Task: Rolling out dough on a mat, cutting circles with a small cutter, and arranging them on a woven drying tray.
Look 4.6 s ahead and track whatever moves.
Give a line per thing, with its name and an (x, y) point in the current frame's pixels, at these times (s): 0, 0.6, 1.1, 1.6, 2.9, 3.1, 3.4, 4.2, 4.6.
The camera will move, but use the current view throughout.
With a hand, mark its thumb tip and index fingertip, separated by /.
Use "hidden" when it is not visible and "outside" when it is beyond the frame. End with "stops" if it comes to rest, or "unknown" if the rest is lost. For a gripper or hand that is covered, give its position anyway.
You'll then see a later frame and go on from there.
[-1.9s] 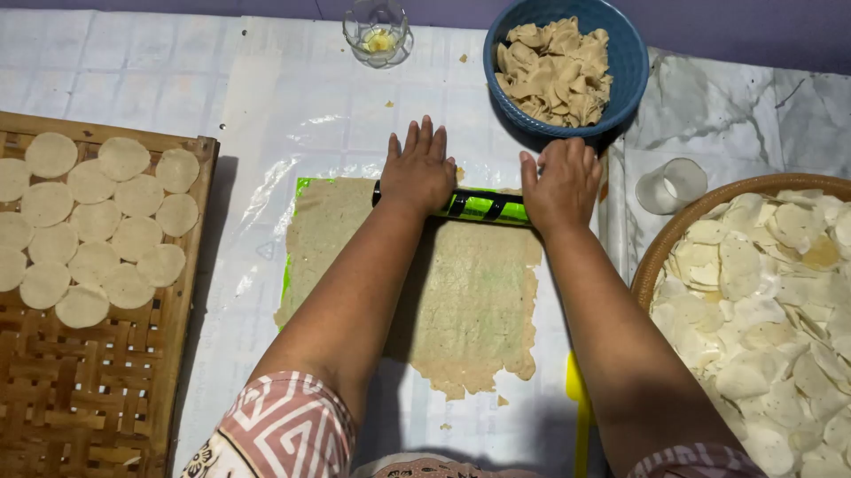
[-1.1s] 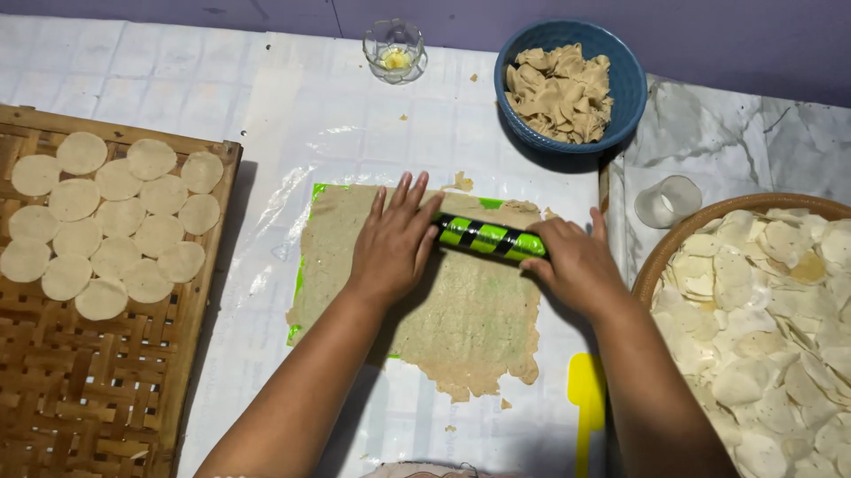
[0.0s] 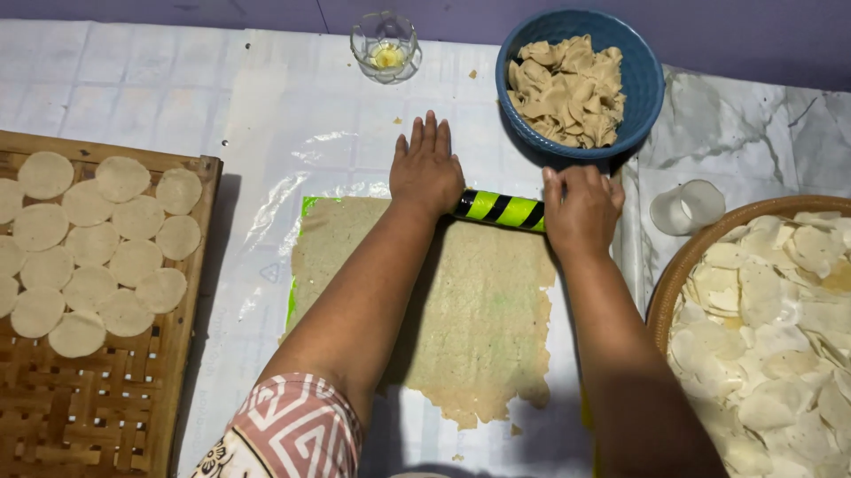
green and black striped rolling pin: (495, 208) (485, 231) (463, 203) (480, 190) (498, 256) (505, 225) (509, 231) (488, 212) (446, 305)
left hand: (452, 155)/(442, 124) (441, 206)/(437, 168) (455, 171)/(441, 145) (450, 140)/(447, 105) (468, 232)/(460, 192) (479, 170)/(462, 139) (479, 193)/(480, 153) (415, 184)/(407, 146) (299, 289)/(272, 253)
right hand: (544, 173)/(559, 184) (512, 256)/(516, 216) (493, 186)/(517, 166) (523, 217)/(521, 174) (533, 254)/(571, 221) (545, 188)/(569, 175) (542, 240)/(574, 206) (552, 235)/(554, 190) (509, 337)/(506, 295)

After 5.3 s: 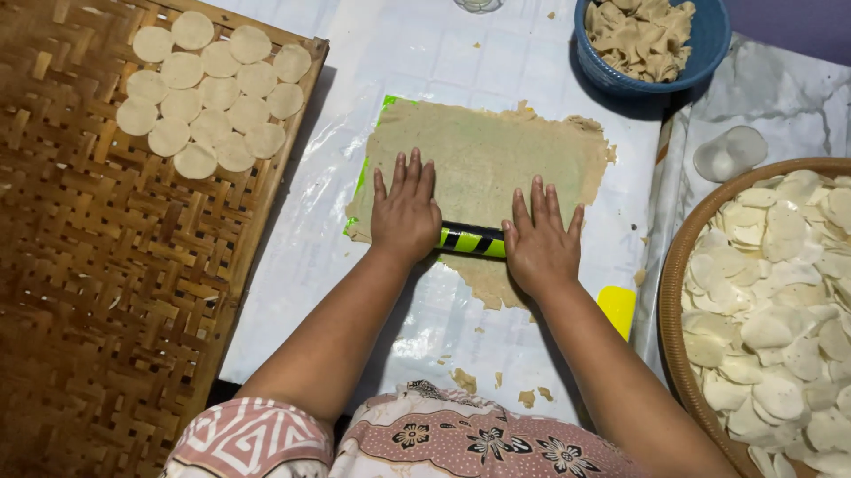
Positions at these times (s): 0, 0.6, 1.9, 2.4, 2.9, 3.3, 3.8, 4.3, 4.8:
green and black striped rolling pin: (471, 240) (470, 294) (430, 163) (411, 202) (415, 213) (403, 241) (402, 248) (423, 174) (442, 95)
left hand: (432, 202)/(429, 165) (419, 299)/(418, 257) (381, 102)/(380, 73) (355, 183)/(353, 150) (362, 160)/(362, 126) (347, 213)/(347, 177) (346, 233)/(345, 194) (364, 175)/(364, 137) (391, 33)/(390, 4)
right hand: (505, 220)/(516, 193) (501, 320)/(498, 278) (444, 123)/(471, 104) (406, 215)/(438, 179) (429, 176)/(451, 154) (410, 240)/(438, 204) (404, 262)/(430, 219) (438, 198)/(432, 162) (444, 55)/(471, 36)

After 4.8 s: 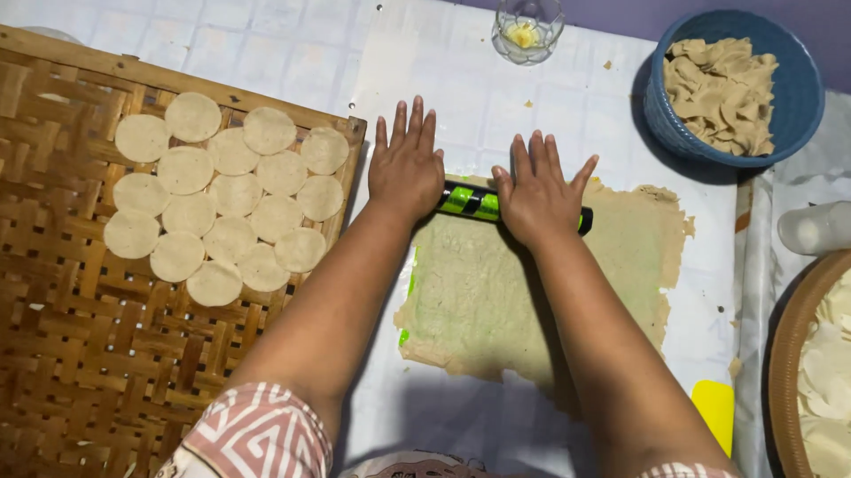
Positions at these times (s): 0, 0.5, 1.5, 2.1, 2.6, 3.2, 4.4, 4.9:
green and black striped rolling pin: (496, 207) (501, 221) (452, 261) (380, 335) (386, 338) (370, 376) stops
small translucent plastic cup cutter: (818, 228) (818, 228) (818, 228) (818, 228) (792, 235) (639, 393) (621, 391) (622, 389)
left hand: (439, 149)/(430, 114) (437, 172)/(429, 133) (453, 319)/(429, 270) (398, 368)/(356, 320) (399, 374)/(359, 319) (379, 436)/(360, 374) (382, 434)/(391, 392) (377, 430)/(387, 390)
right hand: (498, 169)/(520, 141) (496, 192)/(515, 161) (470, 322)/(483, 294) (700, 319)/(708, 299) (783, 248)/(796, 247) (654, 423)/(650, 424) (604, 390)/(612, 371) (615, 382)/(618, 363)

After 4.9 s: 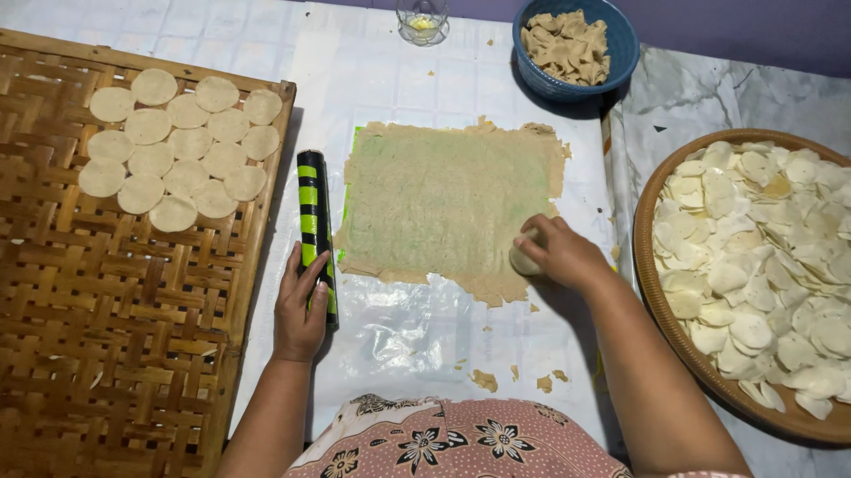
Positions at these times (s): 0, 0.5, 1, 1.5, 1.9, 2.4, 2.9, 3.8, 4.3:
green and black striped rolling pin: (316, 238) (316, 238) (316, 238) (323, 216) stops
small translucent plastic cup cutter: (531, 254) (535, 216) (530, 220) (531, 220) (546, 182) (536, 188) (534, 185) (538, 152) (539, 151)
left hand: (322, 283)/(330, 251) (324, 284)/(331, 251) (330, 284)/(336, 249) (344, 276)/(338, 242) stops
right hand: (521, 243)/(527, 235) (525, 207)/(537, 199) (519, 212)/(530, 208) (518, 213)/(529, 209) (535, 167)/(547, 164) (522, 179)/(533, 176) (524, 175)/(534, 173) (529, 141)/(541, 142) (532, 134)/(543, 135)

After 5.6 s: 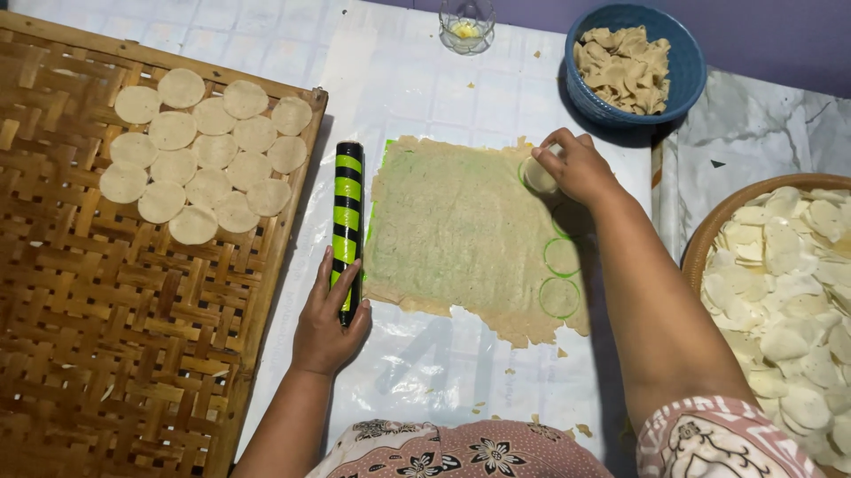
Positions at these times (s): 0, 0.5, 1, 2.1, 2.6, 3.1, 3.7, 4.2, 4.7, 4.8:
small translucent plastic cup cutter: (543, 170) (537, 196) (535, 197) (527, 231) (532, 244) (525, 272) (522, 270) (483, 288) (478, 287) (477, 291)
right hand: (537, 152)/(546, 150) (523, 188)/(532, 183) (522, 194)/(531, 187) (514, 219)/(524, 215) (524, 231)/(533, 224) (511, 266)/(518, 256) (510, 263)/(518, 254) (472, 286)/(477, 268) (459, 284)/(469, 274) (460, 291)/(468, 281)

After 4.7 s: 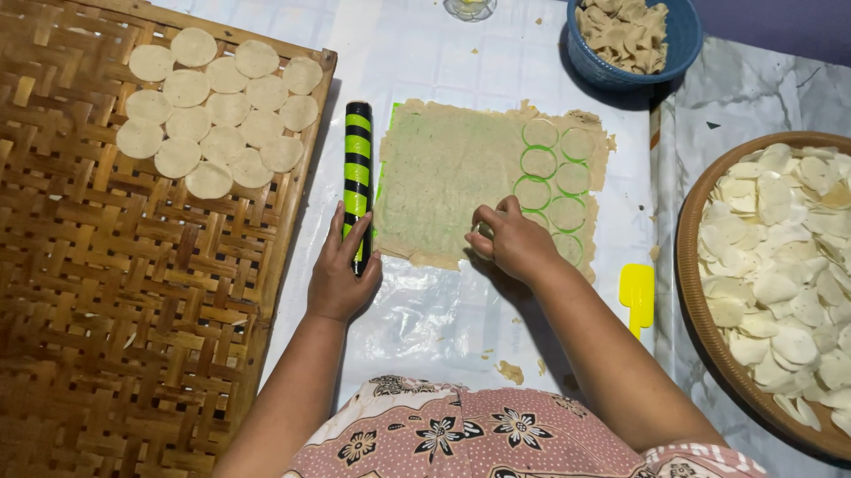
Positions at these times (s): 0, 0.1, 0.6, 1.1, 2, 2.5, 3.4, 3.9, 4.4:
small translucent plastic cup cutter: (487, 239) (486, 243) (512, 188) (488, 204) (500, 172) (496, 165) (512, 128) (499, 127) (498, 127)
right hand: (469, 236)/(477, 228) (470, 242)/(477, 234) (501, 180)/(507, 170) (473, 204)/(476, 193) (492, 164)/(493, 154) (482, 161)/(488, 152) (503, 118)/(506, 110) (487, 118)/(494, 117) (488, 121)/(494, 120)

